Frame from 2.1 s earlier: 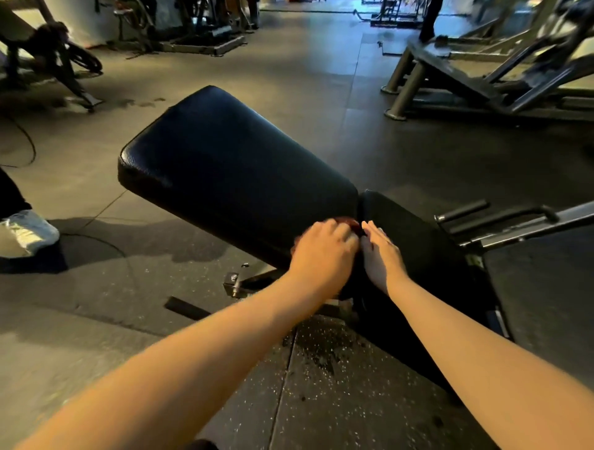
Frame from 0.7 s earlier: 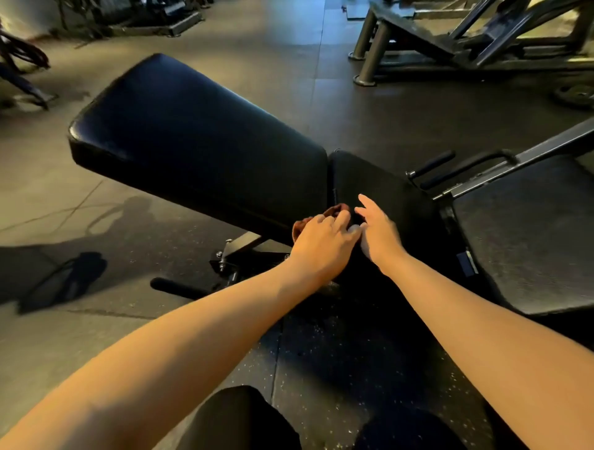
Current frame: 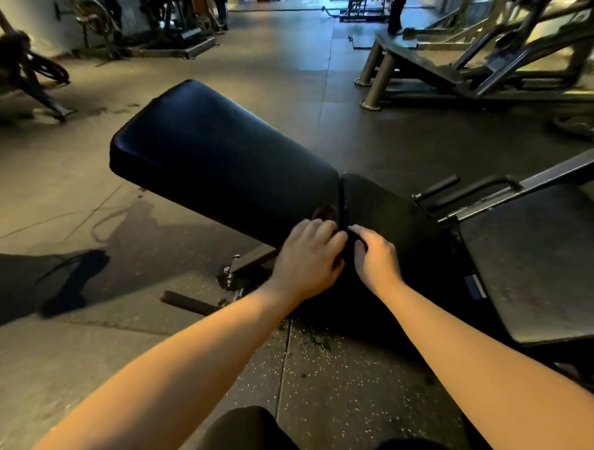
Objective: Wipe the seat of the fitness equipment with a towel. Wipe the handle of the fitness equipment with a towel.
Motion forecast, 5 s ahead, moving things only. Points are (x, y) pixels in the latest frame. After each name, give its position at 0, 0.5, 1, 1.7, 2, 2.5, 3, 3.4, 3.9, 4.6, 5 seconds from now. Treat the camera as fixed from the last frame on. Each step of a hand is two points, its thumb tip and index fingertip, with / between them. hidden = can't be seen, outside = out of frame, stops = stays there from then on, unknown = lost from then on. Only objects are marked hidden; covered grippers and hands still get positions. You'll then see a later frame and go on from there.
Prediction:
reddish-brown towel: (324, 216) (289, 197) (335, 219) (338, 188) (344, 229) (346, 276) (361, 292) (447, 339) (536, 314) (557, 298) (562, 300)
left hand: (342, 255)/(344, 236) (293, 223)/(294, 210) (369, 231)/(365, 222) (365, 205)/(361, 193) (374, 247)/(370, 236) (360, 323)/(374, 290) (377, 330)/(394, 296) (454, 371)/(474, 353) (542, 279)/(551, 274) (542, 292)/(533, 289) (567, 305)/(571, 309)
right hand: (359, 243)/(351, 232) (366, 242)/(358, 228) (382, 247)/(372, 238) (385, 244)/(379, 231) (385, 252)/(379, 235) (381, 257)/(375, 240) (452, 295)/(442, 285) (499, 319)/(485, 308) (553, 308)/(539, 295) outside/(582, 233) outside/(571, 250)

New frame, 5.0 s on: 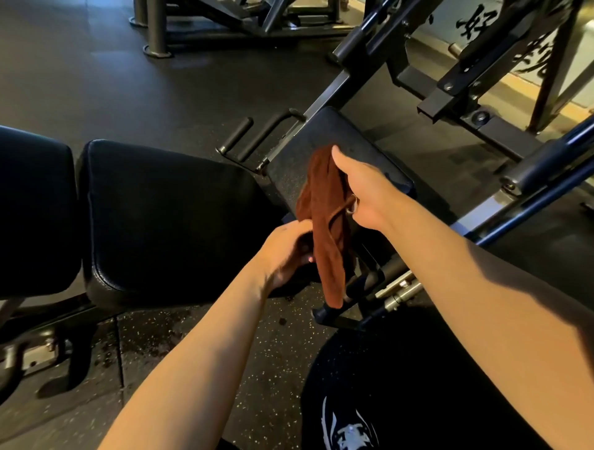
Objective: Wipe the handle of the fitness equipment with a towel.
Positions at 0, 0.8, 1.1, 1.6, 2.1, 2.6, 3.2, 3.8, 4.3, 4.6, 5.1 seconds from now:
reddish-brown towel: (325, 218) (301, 242) (292, 235) (307, 233) (308, 219) (309, 221) (316, 244) (309, 227) (292, 227) (300, 224) (360, 225)
left hand: (325, 222)/(331, 224) (293, 201)/(288, 178) (282, 211)/(272, 201) (267, 204)/(240, 195) (268, 223)/(256, 195) (267, 213)/(251, 209) (287, 203)/(279, 221) (294, 228)/(308, 203) (287, 218)/(294, 198) (284, 227)/(294, 198) (352, 216)/(348, 210)
right hand: (328, 146)/(324, 168) (321, 207)/(335, 195) (333, 238)/(334, 201) (349, 197)/(360, 167) (370, 201)/(351, 177) (379, 189)/(366, 184) (349, 207)/(341, 214) (333, 209)/(316, 193) (329, 196)/(318, 192) (325, 222)/(302, 210) (367, 219)/(366, 199)

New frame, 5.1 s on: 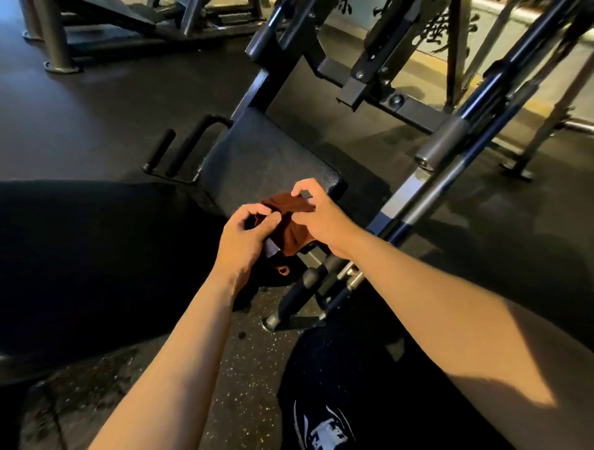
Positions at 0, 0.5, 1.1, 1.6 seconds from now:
reddish-brown towel: (287, 225) (359, 240) (357, 242) (370, 234)
left hand: (276, 219)/(272, 213) (340, 231)/(344, 221) (343, 235)/(348, 238) (375, 238)/(367, 219)
right hand: (295, 218)/(288, 198) (377, 231)/(358, 217) (368, 234)/(359, 226) (381, 236)/(377, 220)

